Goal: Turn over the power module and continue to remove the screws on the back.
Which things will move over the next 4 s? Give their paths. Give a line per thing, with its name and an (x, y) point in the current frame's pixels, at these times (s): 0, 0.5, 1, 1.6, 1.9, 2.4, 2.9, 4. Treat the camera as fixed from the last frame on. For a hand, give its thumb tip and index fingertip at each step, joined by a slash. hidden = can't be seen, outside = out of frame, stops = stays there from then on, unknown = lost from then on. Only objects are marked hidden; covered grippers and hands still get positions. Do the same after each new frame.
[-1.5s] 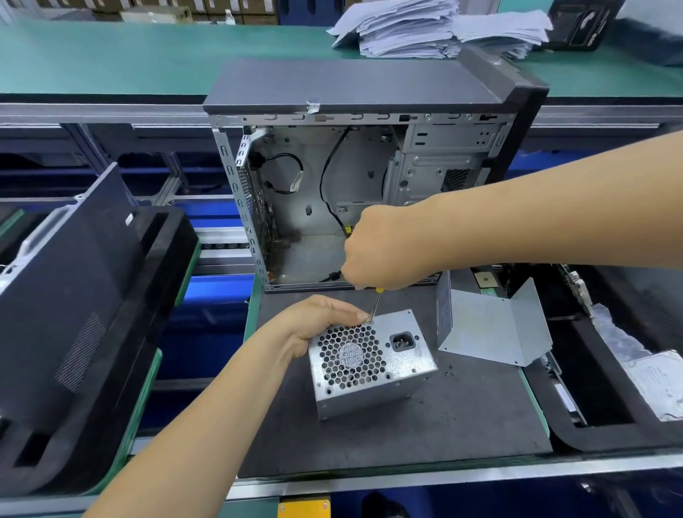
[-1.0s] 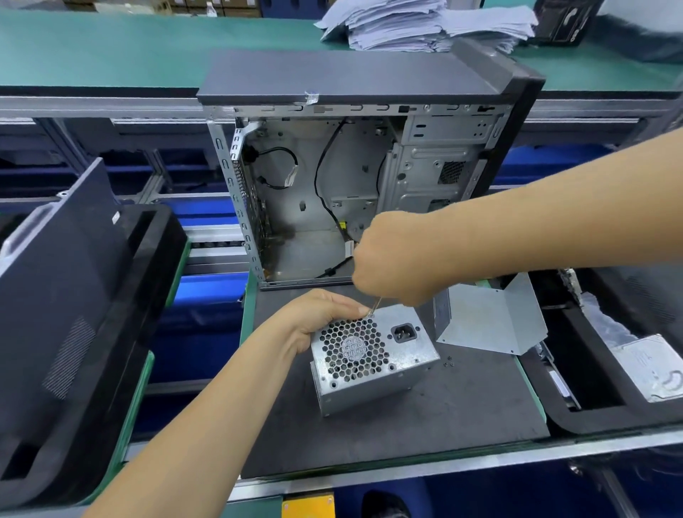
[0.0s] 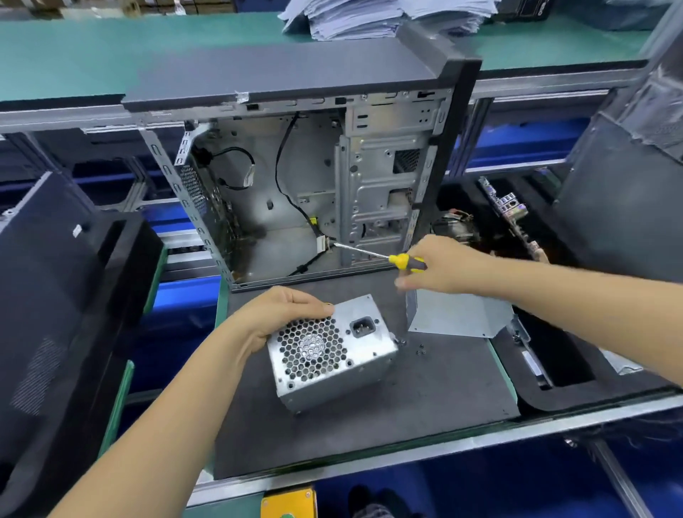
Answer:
yellow-handled screwdriver: (395, 260) (391, 338) (412, 293) (287, 363) (284, 374) (278, 400) (281, 363) (316, 340)
left hand: (335, 315)/(335, 317) (290, 324)/(292, 330) (278, 369)/(285, 385) (284, 370)/(290, 377) (283, 373)/(283, 380) (287, 392)/(295, 388) (291, 392)/(294, 391) (292, 381)/(287, 391)
right hand: (393, 287)/(424, 284) (410, 341)/(399, 342) (409, 309)/(408, 312) (285, 379)/(301, 375) (302, 381)/(298, 374) (335, 383)/(310, 386) (284, 388)/(292, 387) (312, 350)/(310, 332)

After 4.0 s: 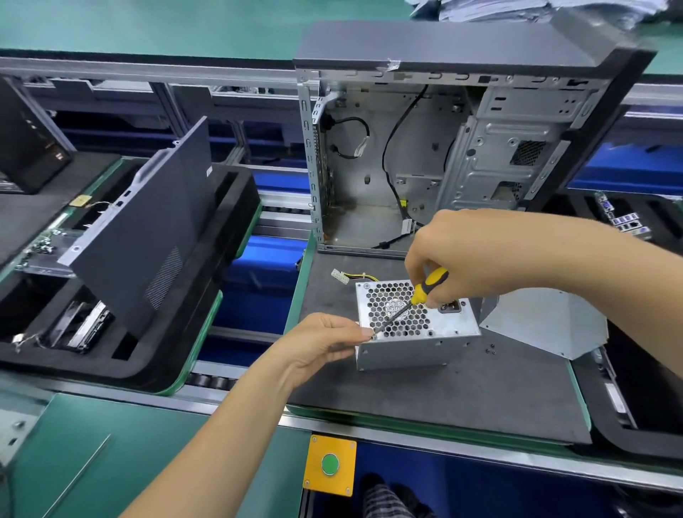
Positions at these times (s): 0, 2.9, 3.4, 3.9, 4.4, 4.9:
silver power supply unit: (414, 323) (414, 337) (423, 329) (443, 319) (435, 318) (418, 317)
yellow-handled screwdriver: (418, 295) hidden (443, 269) (468, 325) (519, 293) (436, 346)
left hand: (372, 334)/(371, 339) (371, 328)/(367, 333) (360, 297)/(360, 302) (406, 289)/(413, 281) (428, 341)/(420, 279) (430, 337)/(421, 277)

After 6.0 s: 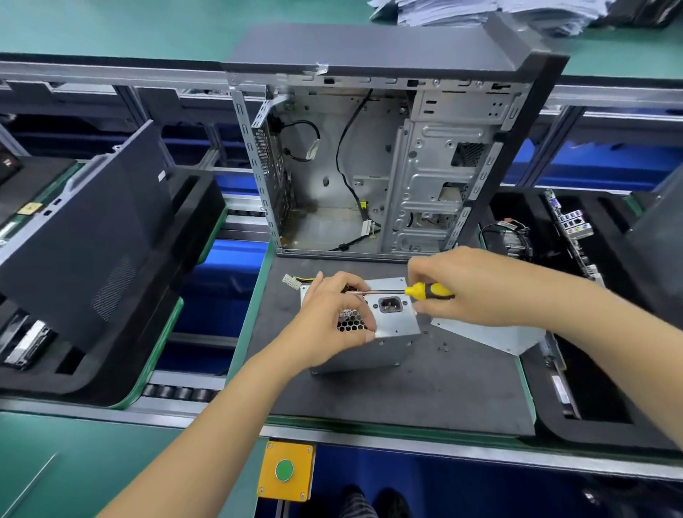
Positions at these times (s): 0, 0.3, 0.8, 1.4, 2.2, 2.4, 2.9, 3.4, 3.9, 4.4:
silver power supply unit: (363, 324) (364, 324) (364, 325) (365, 326) (363, 328) (361, 329) (359, 332) (358, 334) stops
yellow-handled screwdriver: (412, 292) (423, 294) (411, 297) (394, 296) (391, 306) (382, 306) (380, 312) (385, 299) (386, 304) (389, 297)
left hand: (372, 325)/(370, 321) (372, 327)/(369, 325) (372, 328)/(369, 325) (372, 336)/(372, 323) (358, 335)/(372, 322) (376, 349)/(372, 322) (394, 325)/(390, 306) (393, 320)/(391, 305) (393, 319)/(378, 317) (385, 316)/(388, 314)
right hand: (407, 305)/(415, 291) (417, 302)/(413, 287) (416, 295)/(417, 280) (398, 289)/(390, 269) (399, 303)/(384, 276) (396, 274)/(395, 270) (376, 270)/(382, 278) (387, 254)/(394, 256) (388, 262)/(380, 257) (383, 269)/(409, 268)

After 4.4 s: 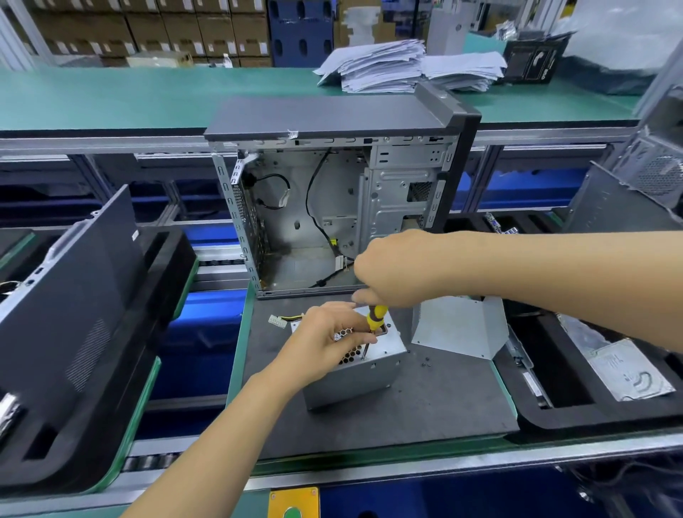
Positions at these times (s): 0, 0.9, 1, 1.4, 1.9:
left hand: (374, 337)/(375, 335) (377, 343)/(380, 327) (378, 341)/(377, 312) (370, 329)/(380, 309) (369, 324)/(385, 306)
right hand: (367, 294)/(389, 289) (365, 301)/(365, 292) (342, 302)/(379, 289) (363, 290)/(358, 288) (371, 292)/(364, 287)

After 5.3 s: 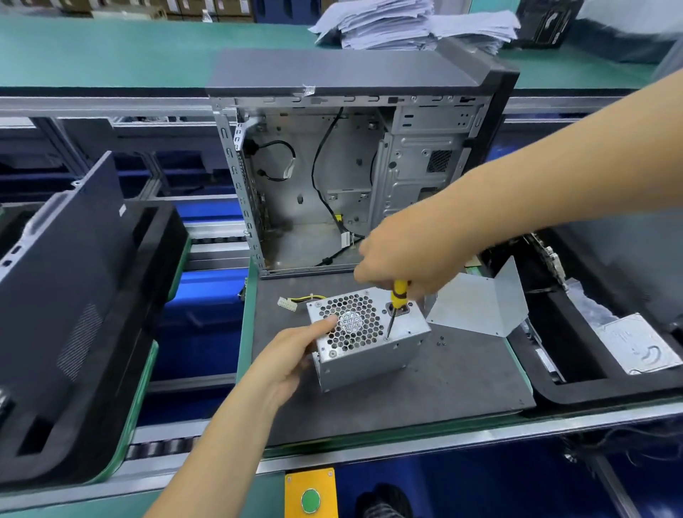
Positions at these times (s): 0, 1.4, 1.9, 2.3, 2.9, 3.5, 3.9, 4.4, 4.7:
silver power supply unit: (366, 335) (353, 313) (349, 325) (353, 336) (359, 333) (349, 340) stops
yellow-handled screwdriver: (398, 298) (414, 291) (427, 272) (443, 288) (514, 252) (496, 302) (485, 305) (380, 272) (380, 271)
gray metal power supply cover: (478, 302) (478, 302) (478, 302) (478, 302) (473, 268) (480, 299) (479, 308) (483, 303) (483, 303)
left hand: (339, 319)/(343, 332) (317, 309)/(333, 307) (340, 357)/(336, 341) (344, 392)/(342, 356) (322, 286)/(337, 299) (370, 263)/(382, 271) (354, 272)/(360, 284) (356, 276)/(359, 284) (358, 274)/(351, 286)
right hand: (406, 278)/(404, 274) (409, 296)/(430, 313) (407, 276)/(402, 285) (434, 288)/(437, 296) (498, 265)/(483, 236) (494, 306)/(475, 289) (472, 308)/(462, 309) (374, 291)/(369, 292) (375, 287)/(365, 283)

